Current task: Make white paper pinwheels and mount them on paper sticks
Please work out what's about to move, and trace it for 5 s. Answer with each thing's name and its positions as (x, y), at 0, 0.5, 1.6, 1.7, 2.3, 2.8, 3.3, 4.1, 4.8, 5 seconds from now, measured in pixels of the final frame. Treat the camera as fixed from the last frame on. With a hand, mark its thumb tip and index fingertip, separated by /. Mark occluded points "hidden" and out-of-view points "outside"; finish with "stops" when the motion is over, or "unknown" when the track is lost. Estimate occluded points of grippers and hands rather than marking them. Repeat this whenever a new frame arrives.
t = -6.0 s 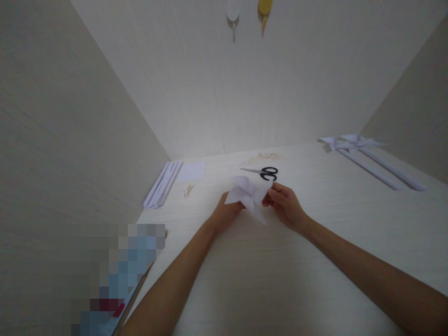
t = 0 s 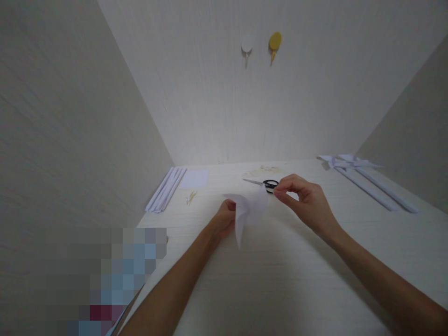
white paper pinwheel head: (247, 207) (249, 209) (251, 211) (251, 207) (261, 200) (266, 201) (265, 202) (265, 200) (274, 188) (270, 198)
rolled white paper stick: hidden hidden hidden hidden hidden hidden hidden (170, 180) (237, 219) (238, 222)
right hand: (277, 192)/(276, 194) (262, 210)/(261, 211) (260, 215)/(258, 220) (259, 214)/(257, 217) (268, 206)/(271, 212) (274, 206)/(277, 212) (272, 205)/(275, 210) (272, 205)/(274, 209) (280, 193)/(280, 197) (274, 198)/(276, 200)

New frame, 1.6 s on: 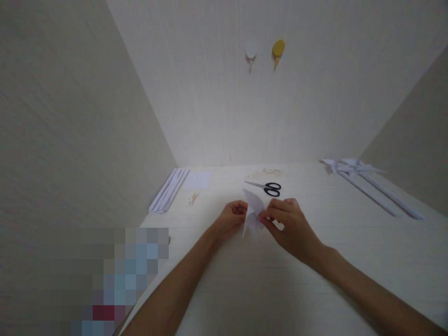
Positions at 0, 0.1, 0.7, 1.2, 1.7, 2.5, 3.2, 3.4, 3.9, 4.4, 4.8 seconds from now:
white paper pinwheel head: (253, 214) (253, 210) (263, 203) (269, 204) (268, 205) (268, 202) (276, 191) (273, 201) (269, 205) stops
rolled white paper stick: hidden hidden hidden hidden hidden (174, 181) (239, 221) (240, 225) (244, 232) (255, 254) (256, 256)
left hand: (253, 219)/(249, 211) (253, 217)/(250, 209) (251, 210)/(249, 206) (241, 209)/(240, 207) (170, 190)/(173, 190) (180, 178)/(183, 179) (242, 210)/(241, 203) (242, 207)/(241, 201) (238, 203)/(242, 198) (253, 216)/(251, 208) (258, 222)/(257, 204)
right hand: (262, 217)/(260, 223) (261, 216)/(260, 219) (270, 209)/(274, 215) (277, 209)/(280, 215) (275, 208)/(277, 213) (275, 207)/(277, 212) (282, 196)/(283, 200) (277, 201)/(278, 203) (272, 206)/(273, 208) stops

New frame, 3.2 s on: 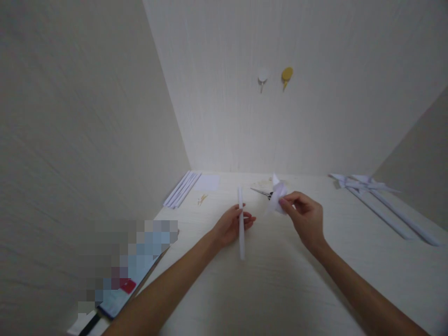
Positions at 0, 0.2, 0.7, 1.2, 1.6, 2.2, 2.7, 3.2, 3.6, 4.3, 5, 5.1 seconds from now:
white paper pinwheel head: (277, 197) (274, 206) (270, 210) (270, 211) (268, 212) (269, 213) (270, 213) (266, 212) stops
rolled white paper stick: (242, 222) (243, 226) (245, 232) (252, 252) (253, 254) (253, 254) (252, 255) (253, 256) (255, 257) (236, 253) stops
left hand: (245, 212)/(245, 206) (245, 210)/(245, 205) (242, 206)/(246, 201) (254, 217)/(254, 211) (258, 224)/(260, 208) (258, 225)/(260, 208) (258, 225)/(260, 208) (258, 224)/(259, 209) (259, 220)/(260, 211) (252, 209)/(256, 211) (256, 213)/(258, 210) (256, 213)/(257, 210)
right hand: (282, 201)/(282, 205) (277, 206)/(279, 209) (273, 211)/(274, 213) (271, 212)/(273, 213) (271, 212)/(272, 214) (271, 212)/(273, 215) (272, 212)/(274, 215) (269, 212)/(271, 216) (268, 213)/(270, 217) stops

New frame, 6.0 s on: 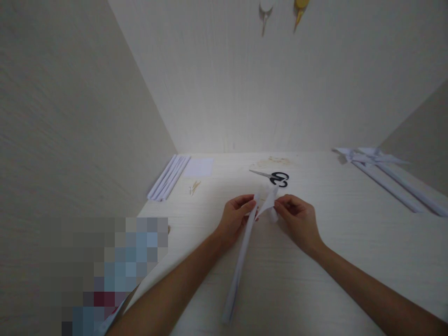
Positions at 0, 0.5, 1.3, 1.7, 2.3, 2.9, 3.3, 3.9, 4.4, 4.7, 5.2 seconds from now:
white paper pinwheel head: (269, 203) (269, 203) (267, 204) (265, 204) (275, 185) (273, 178) (275, 180) (278, 183) (283, 188) (280, 183) (282, 183)
rolled white paper stick: (242, 254) (245, 257) (245, 259) (235, 252) (243, 238) (241, 232) (239, 227) (240, 229) (238, 225) (237, 228) (236, 229)
left hand: (259, 202)/(259, 198) (260, 203)/(259, 200) (259, 204)/(255, 202) (259, 202)/(254, 201) (265, 188)/(262, 187) (259, 174)/(264, 187) (264, 174)/(269, 184) (266, 174)/(270, 189) (268, 173)/(273, 190) (269, 173)/(277, 182) (273, 173)/(278, 190)
right hand: (274, 203)/(275, 207) (274, 204)/(275, 210) (271, 204)/(272, 209) (272, 205)/(270, 208) (280, 195)/(278, 197) (278, 186)/(274, 190) (282, 185)/(283, 193) (284, 187)/(284, 196) (281, 186)/(283, 197) (287, 189)/(285, 199) (285, 188)/(287, 199)

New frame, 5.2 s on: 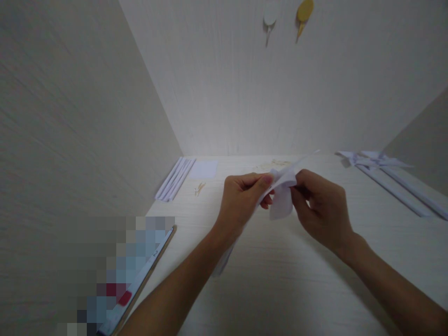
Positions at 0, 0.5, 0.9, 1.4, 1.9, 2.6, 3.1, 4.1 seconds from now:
white paper pinwheel head: (284, 185) (292, 190) (284, 186) (283, 188) (286, 188) (284, 189) (288, 190) (280, 183)

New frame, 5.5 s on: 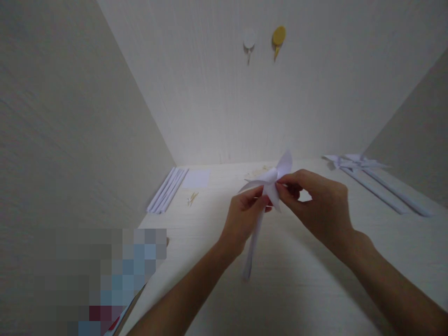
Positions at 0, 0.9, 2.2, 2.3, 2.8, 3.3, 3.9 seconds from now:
white paper pinwheel head: (272, 182) (242, 178) (249, 169) (247, 171) (252, 175) (251, 176) (256, 178)
rolled white paper stick: (256, 231) (261, 230) (250, 218) (252, 222) (255, 226) stops
left hand: (273, 196)/(279, 191) (254, 197)/(256, 200) (254, 207)/(255, 203) (254, 209)/(255, 205) (258, 214)/(260, 209) stops
right hand: (280, 187)/(281, 192) (272, 187)/(267, 180) (249, 220)/(261, 225) (260, 210)/(265, 214) (274, 201)/(280, 175) (277, 200)/(276, 194) (279, 201)/(277, 184)

